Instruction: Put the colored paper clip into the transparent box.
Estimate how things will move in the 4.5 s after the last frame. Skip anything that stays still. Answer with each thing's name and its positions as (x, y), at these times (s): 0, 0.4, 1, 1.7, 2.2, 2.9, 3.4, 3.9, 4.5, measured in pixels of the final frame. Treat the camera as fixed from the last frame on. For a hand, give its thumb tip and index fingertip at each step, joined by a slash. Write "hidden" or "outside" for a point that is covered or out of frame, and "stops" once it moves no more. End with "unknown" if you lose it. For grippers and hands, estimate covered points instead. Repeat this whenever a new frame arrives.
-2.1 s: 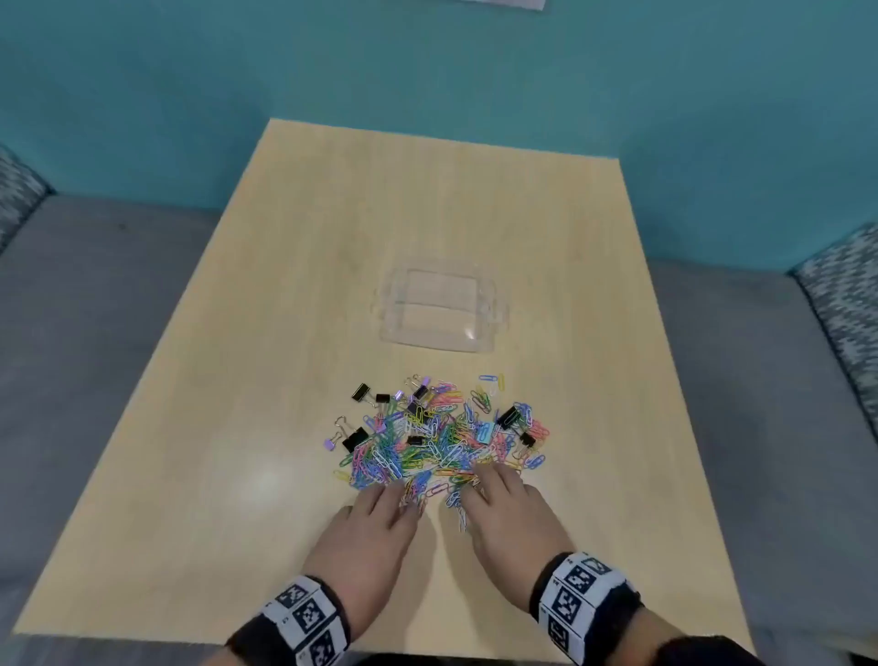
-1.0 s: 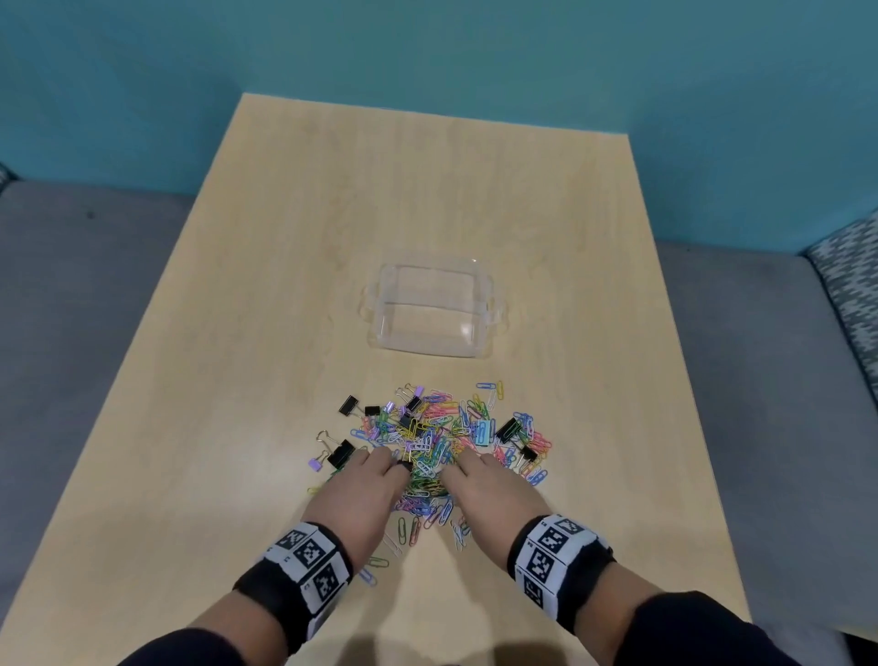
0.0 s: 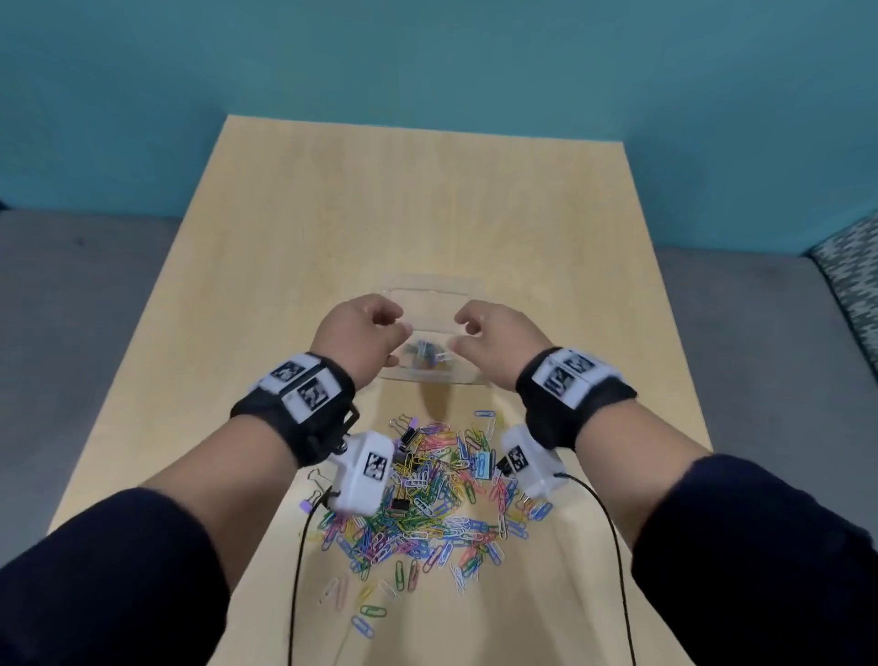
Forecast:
colored paper clips: (432, 501) (432, 501) (427, 513) (422, 500) (422, 519) (418, 515) (418, 515) (416, 518) (413, 498)
left hand: (407, 326)/(404, 319) (350, 616)/(352, 607) (376, 629)/(380, 539) (359, 607)/(401, 531) (347, 587)/(379, 562) (395, 360)/(399, 355) (353, 508)/(343, 517) (377, 627)/(371, 579) (359, 586)/(398, 539)
right hand: (453, 341)/(456, 324) (542, 587)/(533, 528) (464, 609)/(466, 529) (475, 566)/(442, 542) (477, 551)/(452, 539) (455, 362)/(454, 354) (487, 499)/(477, 488) (461, 589)/(456, 561) (471, 579)/(437, 541)

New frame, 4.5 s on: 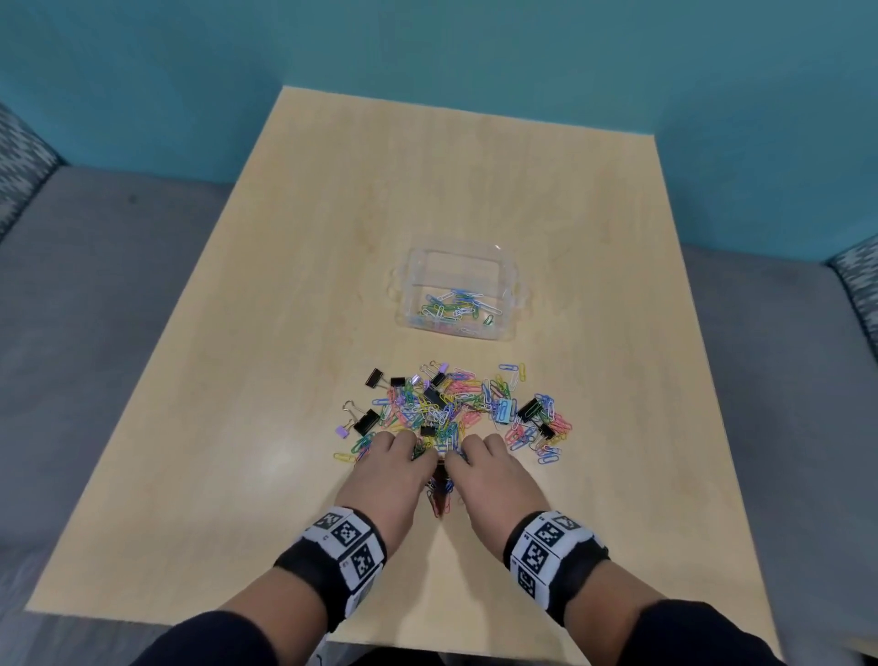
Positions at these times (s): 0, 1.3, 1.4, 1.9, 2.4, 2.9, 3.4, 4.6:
left hand: (388, 502)/(424, 467) (403, 490)/(419, 472) (400, 482)/(413, 472) (430, 405)/(431, 408) (454, 273)/(451, 260) (402, 541)/(405, 470) (393, 488)/(425, 466) (434, 279)/(440, 274)
right hand: (490, 506)/(460, 472) (471, 482)/(446, 458) (479, 476)/(450, 456) (480, 412)/(481, 414) (481, 264)/(481, 254) (485, 527)/(483, 457) (486, 477)/(454, 448) (491, 284)/(489, 279)

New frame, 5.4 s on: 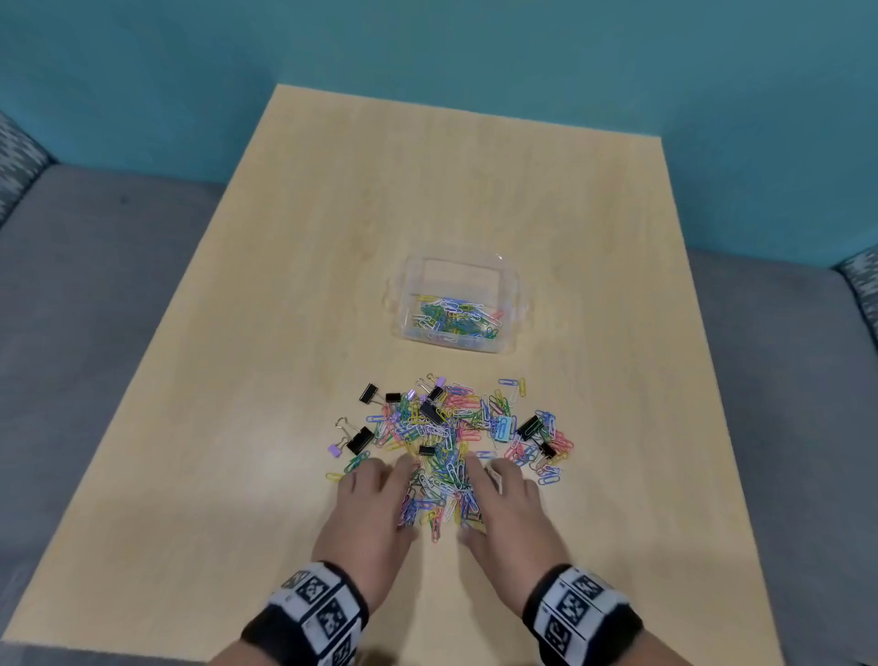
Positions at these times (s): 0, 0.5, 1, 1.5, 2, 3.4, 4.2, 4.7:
left hand: (413, 532)/(414, 461) (383, 543)/(424, 493) (394, 494)/(408, 497) (413, 382)/(412, 378) (430, 282)/(433, 278) (407, 499)/(408, 495) (410, 485)/(413, 493) (440, 289)/(441, 293)
right hand: (464, 528)/(466, 456) (487, 510)/(457, 489) (493, 497)/(476, 497) (494, 383)/(490, 375) (490, 290)/(486, 280) (486, 518)/(456, 485) (475, 491)/(479, 490) (480, 302)/(486, 298)

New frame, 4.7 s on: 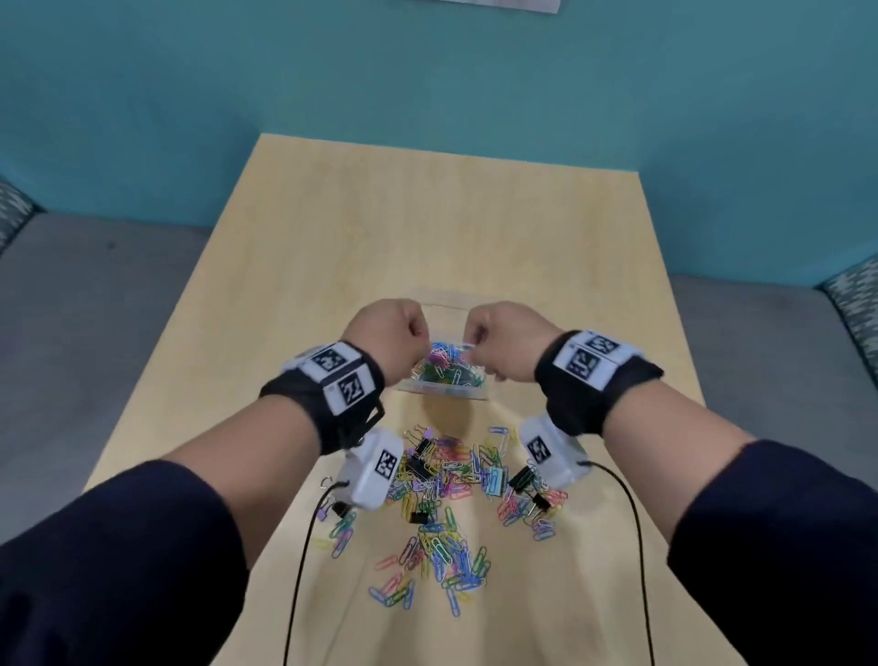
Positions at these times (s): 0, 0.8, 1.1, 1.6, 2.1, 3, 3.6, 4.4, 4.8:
colored paper clips: (439, 519) (425, 527) (425, 528) (435, 530) (436, 499) (434, 530) stops
large black binder clip: (521, 479) (521, 479) (521, 479) (521, 479) (521, 479) (521, 479) (521, 479) (525, 490) (531, 502)
small black binder clip: (540, 503) (540, 503) (540, 503) (540, 503) (540, 503) (540, 503) (540, 503) (537, 516) (530, 530)
left hand: (423, 344)/(424, 348) (370, 541)/(377, 523) (377, 569)/(381, 546) (402, 612)/(403, 559) (390, 592)/(417, 573) (413, 489)/(417, 493) (400, 369)/(404, 352) (365, 584)/(371, 572) (363, 598)/(366, 589)
right hand: (464, 355)/(470, 351) (466, 478)/(447, 454) (483, 539)/(454, 498) (463, 613)/(470, 531) (467, 571)/(449, 552) (491, 503)/(487, 510) (525, 360)/(511, 350) (586, 511)/(541, 486) (568, 594)/(542, 567)

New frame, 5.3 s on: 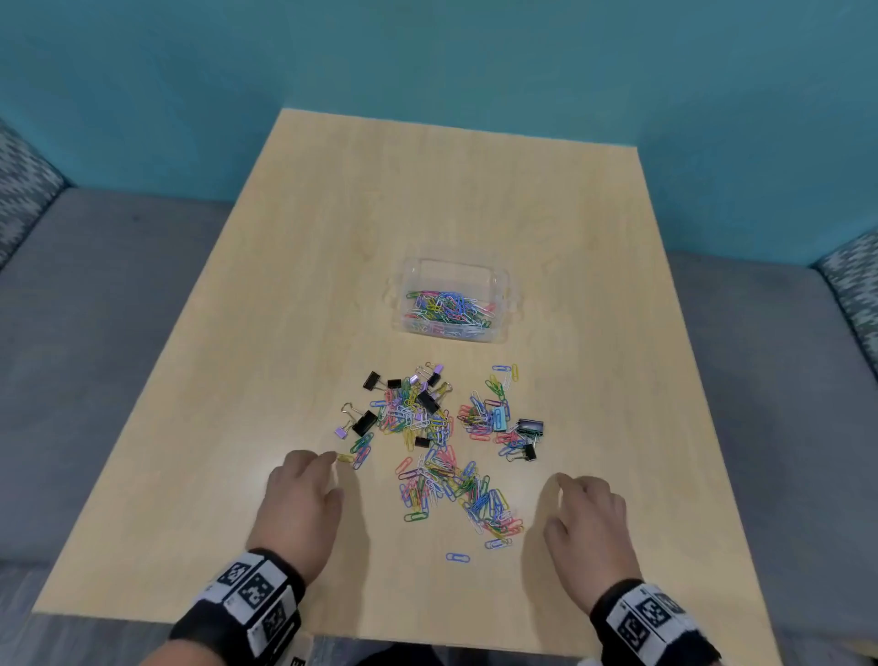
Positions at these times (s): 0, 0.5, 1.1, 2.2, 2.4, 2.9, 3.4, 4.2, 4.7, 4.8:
colored paper clips: (444, 453) (444, 453) (444, 453) (444, 424) (443, 425) (442, 451) (450, 437) (448, 442) (447, 450) (446, 426)
left hand: (331, 499)/(333, 462) (347, 473)/(354, 446) (435, 577)/(404, 481) (411, 488)/(430, 473) (402, 484)/(425, 473) (417, 462)/(421, 467) (430, 289)/(429, 288) (431, 518)/(438, 526) (433, 494)/(439, 437) (428, 475)/(447, 436)
right hand: (561, 527)/(557, 486) (547, 507)/(544, 468) (509, 581)/(515, 502) (460, 478)/(449, 463) (478, 483)/(453, 468) (479, 466)/(469, 472) (482, 298)/(477, 296) (465, 525)/(460, 535) (453, 496)/(462, 434) (460, 475)/(452, 428)

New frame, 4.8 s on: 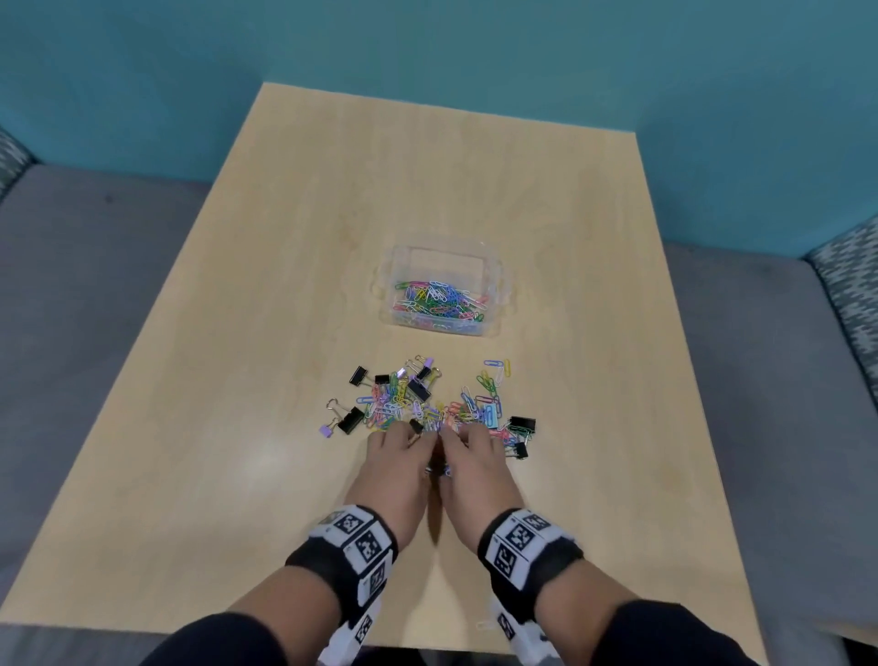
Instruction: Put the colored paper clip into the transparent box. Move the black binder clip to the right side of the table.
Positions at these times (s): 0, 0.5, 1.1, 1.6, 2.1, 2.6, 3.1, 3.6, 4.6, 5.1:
large black binder clip: (521, 424) (521, 424) (521, 424) (521, 424) (521, 424) (521, 424) (521, 424) (521, 424) (535, 453) (528, 464)
small black binder clip: (520, 449) (520, 449) (520, 449) (520, 449) (520, 449) (520, 449) (520, 449) (520, 449) (558, 467) hidden
left hand: (417, 474)/(437, 434) (406, 462)/(415, 458) (429, 393)/(433, 389) (433, 273)/(436, 260) (333, 484)/(346, 473) (391, 515)/(402, 501) (399, 497)/(411, 459) (385, 504)/(399, 470) (386, 498)/(398, 468) (387, 494)/(397, 465)
right hand: (451, 474)/(442, 426) (475, 453)/(458, 454) (478, 411)/(470, 403) (464, 271)/(462, 263) (535, 637)/(524, 655) (445, 504)/(427, 499) (482, 504)/(470, 473) (570, 539)/(543, 496) (548, 468)/(551, 458) (543, 474)/(551, 474)

